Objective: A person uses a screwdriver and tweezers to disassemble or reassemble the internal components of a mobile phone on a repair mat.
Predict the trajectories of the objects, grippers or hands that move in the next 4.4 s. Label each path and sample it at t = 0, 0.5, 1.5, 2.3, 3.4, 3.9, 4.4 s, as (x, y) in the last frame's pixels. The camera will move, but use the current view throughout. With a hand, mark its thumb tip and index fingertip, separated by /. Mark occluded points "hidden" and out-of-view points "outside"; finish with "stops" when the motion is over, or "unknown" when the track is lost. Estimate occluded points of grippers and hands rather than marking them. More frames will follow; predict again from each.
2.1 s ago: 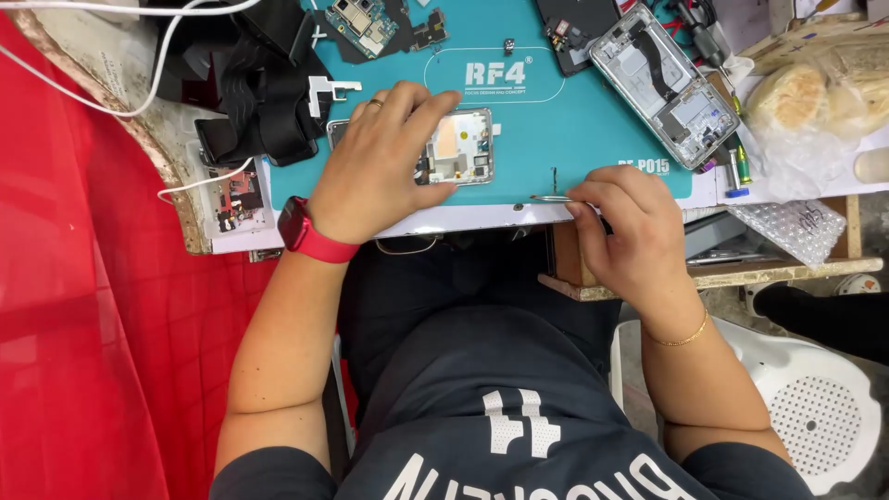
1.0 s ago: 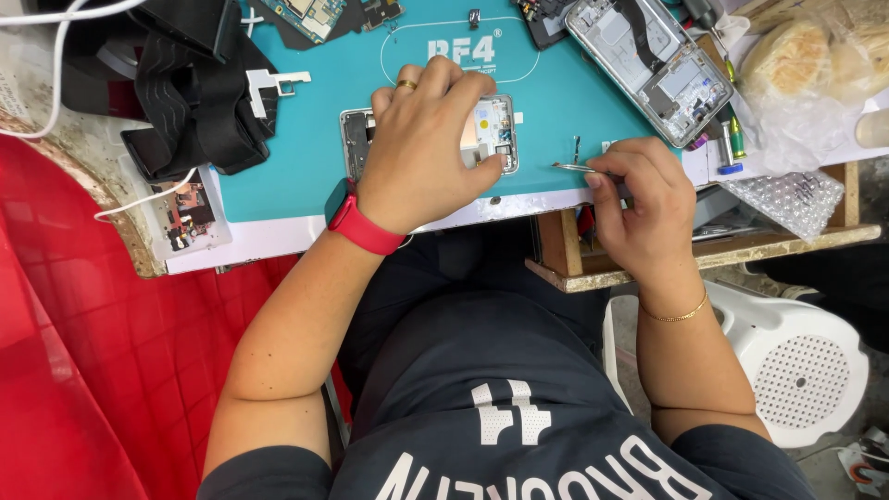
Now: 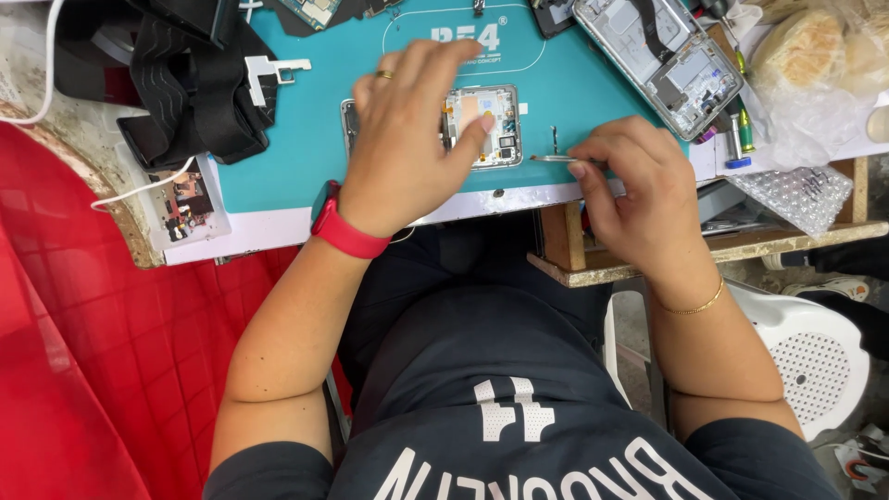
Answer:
metal tweezers: (575, 160) (517, 163) (581, 132) (547, 195) (560, 193) (556, 197) (539, 213)
left hand: (485, 121)/(478, 57) (463, 155)/(465, 154) (441, 158)/(469, 160) (466, 148)/(489, 151) (479, 146)/(477, 160) (472, 139)/(480, 154) (475, 142)/(483, 153)
right hand: (580, 156)/(577, 160) (528, 163)/(522, 161) (576, 132)/(575, 125) (564, 171)/(549, 183) (584, 175)/(559, 182) (582, 172)/(560, 184) (547, 176)/(546, 194)

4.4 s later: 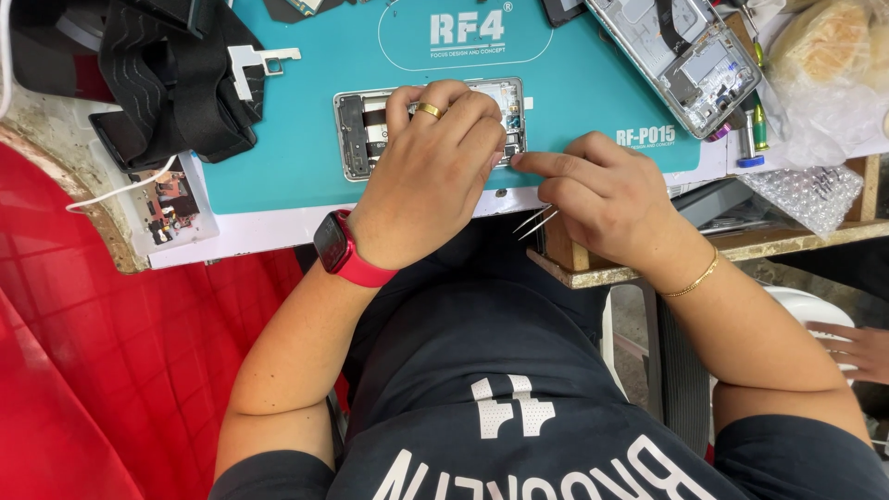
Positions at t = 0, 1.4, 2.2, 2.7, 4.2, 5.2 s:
metal tweezers: (546, 215) (561, 192) (578, 189) (559, 133) (553, 141) (562, 158)
left hand: (479, 140)/(488, 153) (480, 143)/(483, 155) (497, 153)/(508, 158) (487, 164)/(514, 153) (485, 164)/(510, 152) (487, 151)/(490, 152)
right hand: (555, 176)/(554, 195) (587, 171)/(563, 180) (595, 168)/(573, 180) (583, 136)/(564, 120) (567, 138)/(560, 140) (591, 153)/(571, 150)

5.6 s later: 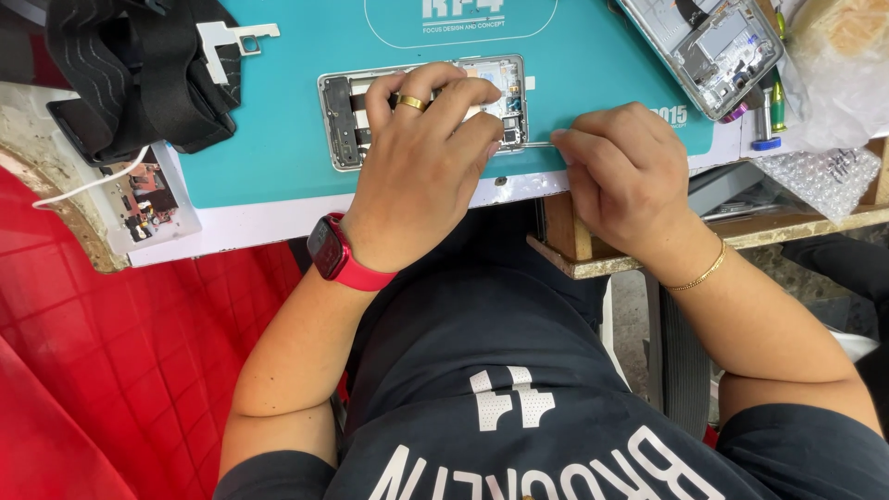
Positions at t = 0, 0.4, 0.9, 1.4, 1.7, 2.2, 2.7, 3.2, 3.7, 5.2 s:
open phone chassis with copper patch: (422, 112) (423, 113) (422, 112) (423, 112) (426, 112) (450, 109) (432, 116) (438, 115) (418, 121) (428, 115)
metal tweezers: (550, 143) (551, 143) (549, 143) (567, 139) (602, 121) (629, 113) stops
green and yellow precision screwdriver: (778, 103) (778, 103) (778, 103) (778, 103) (778, 103) (787, 104) (801, 77) outside (675, 13) hidden
left hand: (489, 129)/(485, 141) (487, 126)/(484, 143) (485, 137)/(493, 134) (476, 138)/(502, 151) (473, 135)/(508, 142) (450, 133)/(435, 78) (389, 129)/(375, 84) (394, 125)/(378, 89) (399, 94)/(386, 45) (395, 74)/(394, 73)
right hand: (575, 140)/(560, 136) (581, 137)/(561, 136) (575, 141)/(559, 139) (594, 137)/(576, 134) (631, 123)/(611, 115) (788, 122)/(793, 123) (807, 106)/(815, 93) outside outside unknown

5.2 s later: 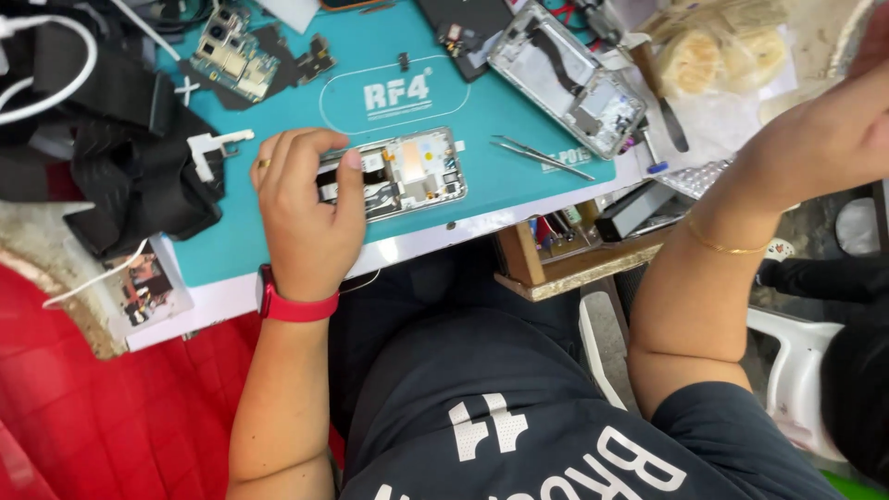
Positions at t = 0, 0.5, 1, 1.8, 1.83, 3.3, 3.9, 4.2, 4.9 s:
green and yellow precision screwdriver: hidden hidden hidden (470, 90) (469, 93) (454, 134) (454, 134) (453, 136) (499, 152)
left hand: (348, 151)/(348, 150) (332, 151)/(332, 147) (334, 148)/(333, 142) (357, 153)/(355, 148) (362, 155)/(357, 148) (381, 160)/(378, 171) (380, 159)/(380, 170) (382, 159)/(379, 168) (437, 215)/(431, 204)

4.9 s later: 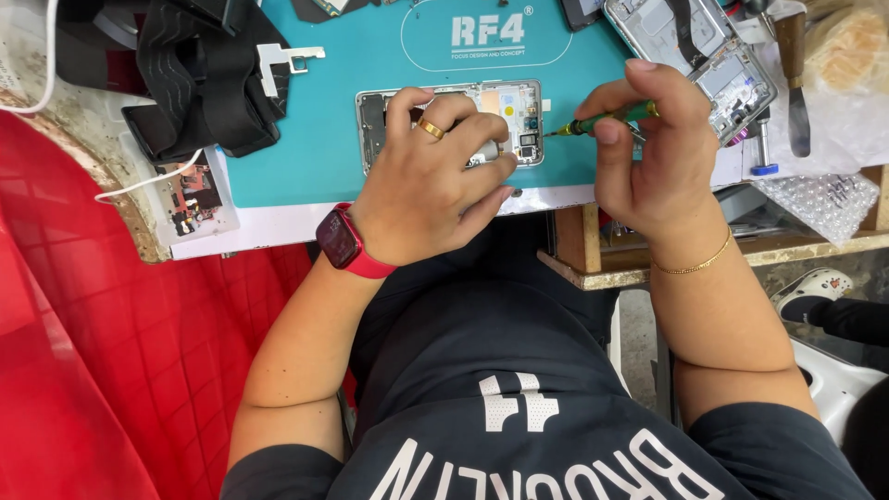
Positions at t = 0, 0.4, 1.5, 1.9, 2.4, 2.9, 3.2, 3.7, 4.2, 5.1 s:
green and yellow precision screwdriver: (606, 121) (601, 120) (596, 96) (593, 107) (588, 116) (589, 108) (589, 107) (593, 104) (569, 38) (561, 85)
left hand: (508, 181)/(504, 168) (507, 179)/(507, 148) (499, 149)/(478, 102) (499, 149)/(478, 101) (498, 147)/(477, 101) (466, 123)/(453, 92) (437, 106)/(435, 88) (442, 103)/(438, 91) (427, 96)/(431, 98) (462, 107)/(459, 118)
right hand: (612, 123)/(632, 73) (605, 124)/(625, 73) (584, 83)/(602, 29) (587, 105)/(589, 50) (587, 106)/(593, 65) (590, 112)/(595, 54) (591, 101)/(585, 54) (579, 95)/(596, 67) (587, 38)/(594, 36) (579, 83)/(613, 68)

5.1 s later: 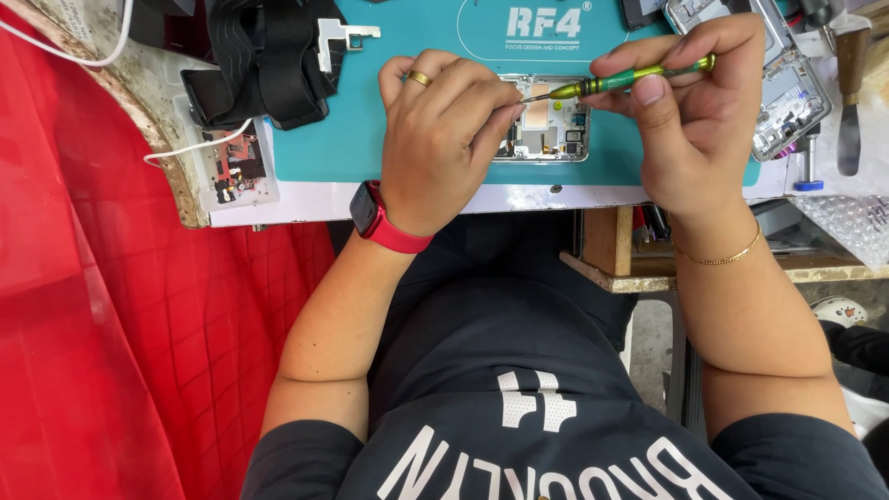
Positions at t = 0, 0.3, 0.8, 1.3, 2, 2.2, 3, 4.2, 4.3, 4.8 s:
green and yellow precision screwdriver: (625, 79) (624, 82) (635, 80) (640, 139) (638, 138) (637, 139) (635, 142) (634, 141) (634, 148) (629, 147)
left hand: (519, 94)/(514, 106) (519, 96)/(514, 104) (525, 106)/(516, 82) (450, 88)/(483, 57) (451, 91)/(484, 59) stops
right hand: (645, 77)/(680, 65) (640, 80)/(675, 67) (661, 80)/(695, 59) (643, 144)/(664, 100) (644, 142)/(662, 99) (640, 144)/(658, 101) (596, 159)/(630, 123) (595, 153)/(623, 134) (589, 150)/(605, 141) (594, 150)/(630, 140)

